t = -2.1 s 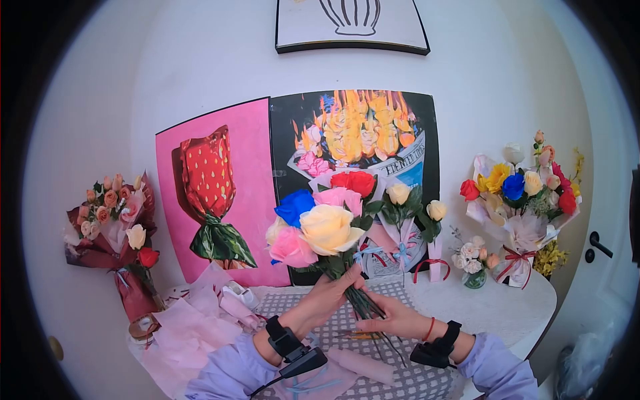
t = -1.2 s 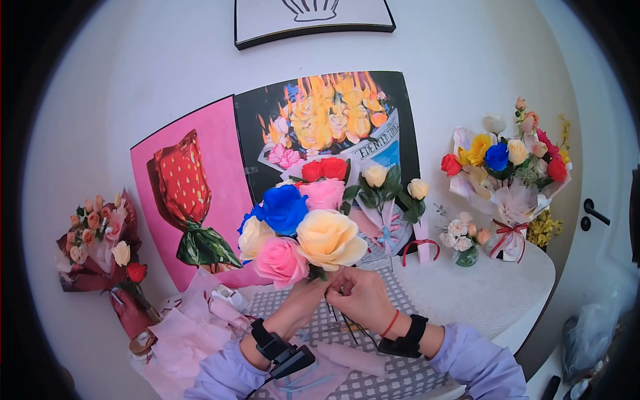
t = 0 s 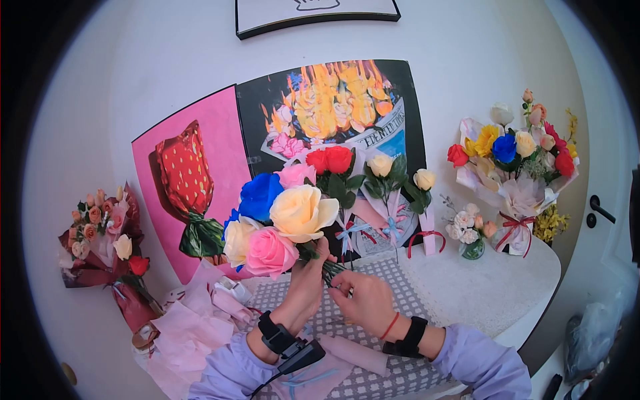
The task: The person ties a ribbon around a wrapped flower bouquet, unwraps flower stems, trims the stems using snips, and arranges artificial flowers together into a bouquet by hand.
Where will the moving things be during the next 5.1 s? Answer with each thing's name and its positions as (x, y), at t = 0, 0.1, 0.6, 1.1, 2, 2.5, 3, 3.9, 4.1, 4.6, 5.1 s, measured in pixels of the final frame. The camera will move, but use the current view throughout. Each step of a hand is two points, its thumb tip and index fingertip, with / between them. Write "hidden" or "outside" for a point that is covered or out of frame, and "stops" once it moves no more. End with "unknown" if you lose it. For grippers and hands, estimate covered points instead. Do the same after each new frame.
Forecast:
bunch of multicolored artificial roses: (286, 226) (284, 226) (268, 229) (265, 235) (361, 258) (395, 314) (391, 311) (410, 297) (459, 270) (425, 239) (396, 268)
pink artificial rose with leaves: hidden hidden hidden hidden (405, 216) (387, 280) (379, 277) (440, 301) (514, 273) (481, 242) (432, 307)
left hand: (323, 239)/(321, 246) (320, 238)/(320, 246) (308, 239)/(313, 249) (308, 250)/(312, 253) (333, 292)/(337, 266) (324, 290)/(328, 271) (343, 307)/(349, 295) (373, 266)/(389, 240) (351, 233)/(351, 197) (359, 280)/(347, 211) (354, 271)/(359, 230)
right hand: (335, 294)/(337, 283) (334, 293)/(337, 286) (334, 297)/(332, 292) (333, 293)/(341, 278) (376, 288)/(375, 276) (433, 304)/(437, 298) (439, 301)/(431, 294) (434, 268)/(437, 260) (444, 250)/(449, 243) (432, 254)/(438, 248) (410, 250)/(411, 244)

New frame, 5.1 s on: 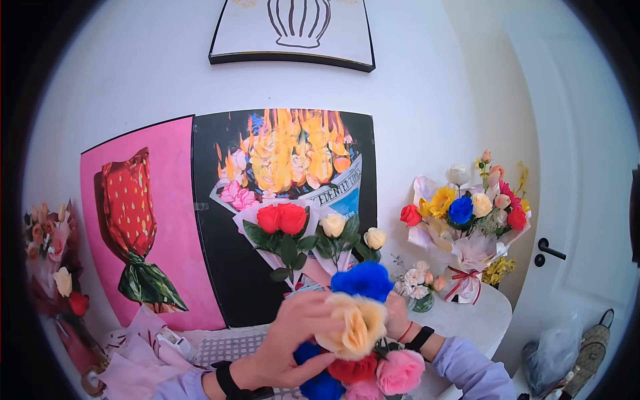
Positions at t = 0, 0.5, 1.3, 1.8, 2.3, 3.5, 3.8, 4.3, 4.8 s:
bunch of multicolored artificial roses: (360, 338) (301, 290) (300, 324) (295, 333) (297, 345) (312, 371) (313, 374) (324, 360) (326, 359)
pink artificial rose with leaves: (400, 371) (354, 331) (356, 357) (355, 363) (360, 380) hidden hidden (378, 387) (380, 385)
left hand: (328, 353)/(334, 317) (275, 327)/(285, 330) (258, 329)/(268, 327) (273, 323)/(281, 316) (297, 316)/(301, 303) (316, 336)/(326, 328) (313, 339)/(325, 336) (306, 340)/(317, 344) (302, 342)/(312, 349)
right hand: (366, 313)/(368, 308) (329, 307)/(324, 301) (340, 319)/(345, 283) (348, 331)/(337, 307) (335, 358)/(305, 300) (294, 381)/(299, 374) (293, 361)/(278, 349) (294, 320)/(294, 307) (285, 322)/(291, 306)

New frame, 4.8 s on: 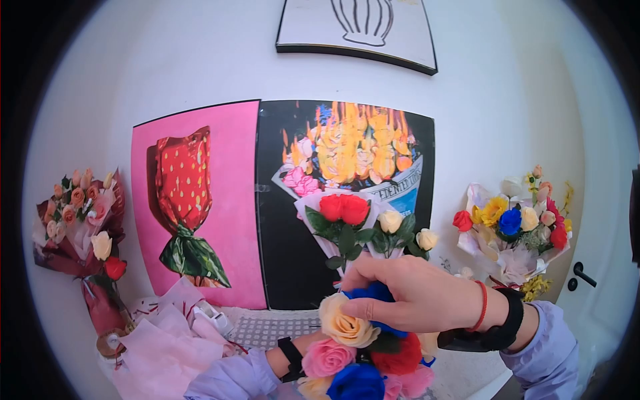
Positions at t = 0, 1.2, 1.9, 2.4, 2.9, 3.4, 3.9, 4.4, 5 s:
bunch of multicolored artificial roses: (370, 348) (350, 344) (323, 308) (325, 302) (313, 244) (307, 245) (295, 254) (303, 263) (339, 304)
pink artificial rose with leaves: (416, 380) hidden (361, 345) (369, 336) (341, 220) (322, 214) (339, 205) (458, 180) (475, 258)
left hand: (343, 330)/(352, 339) (367, 306)/(371, 311) (338, 303)/(341, 303) (335, 293)/(338, 291) (340, 276)/(345, 276) (330, 281)/(338, 274) (338, 286)/(345, 284) (340, 296)/(343, 296) (348, 267)/(353, 264)
right hand: (355, 304)/(359, 290) (394, 277)/(384, 279) (413, 338)/(420, 328) (417, 333)/(419, 328) (359, 278)/(355, 270) (340, 273)/(339, 265) (344, 268)/(346, 263) (400, 247)/(404, 244) (432, 280)/(428, 276)

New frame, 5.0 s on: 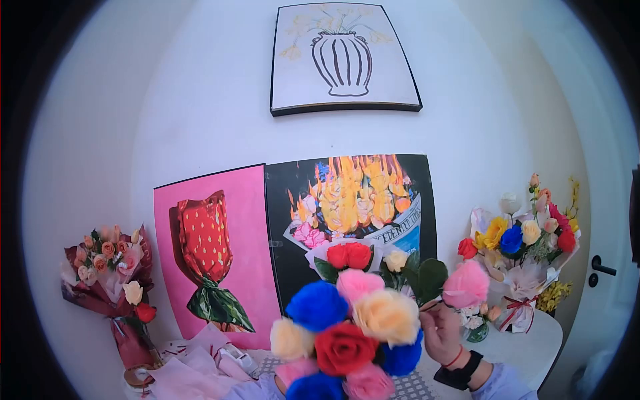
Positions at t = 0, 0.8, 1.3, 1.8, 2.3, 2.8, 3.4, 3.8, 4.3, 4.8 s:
bunch of multicolored artificial roses: (346, 340) (370, 368) (389, 348) (342, 327) (339, 307) (339, 305) (319, 311) (319, 312) (338, 318) (352, 320)
pink artificial rose with leaves: (464, 286) (452, 302) (475, 255) (447, 305) (440, 308) (431, 349) (432, 319) (457, 311) (451, 315) (460, 360)
left hand: (351, 307)/(357, 304) (354, 339)/(364, 332) (367, 352)/(379, 342) (355, 377)/(368, 367) (364, 362)/(374, 351) (355, 365)/(366, 354) (354, 362)/(367, 353) (357, 366)/(368, 357) (327, 368)/(338, 357) (337, 363)/(345, 352)
right hand: (424, 312)/(420, 309) (408, 335)/(411, 328) (446, 303)/(449, 301) (418, 337)/(421, 334) (401, 346)/(407, 342) (392, 357)/(391, 353) (394, 336)/(396, 333) (406, 334)/(409, 322) (399, 343)/(405, 332) (405, 341)/(407, 335)

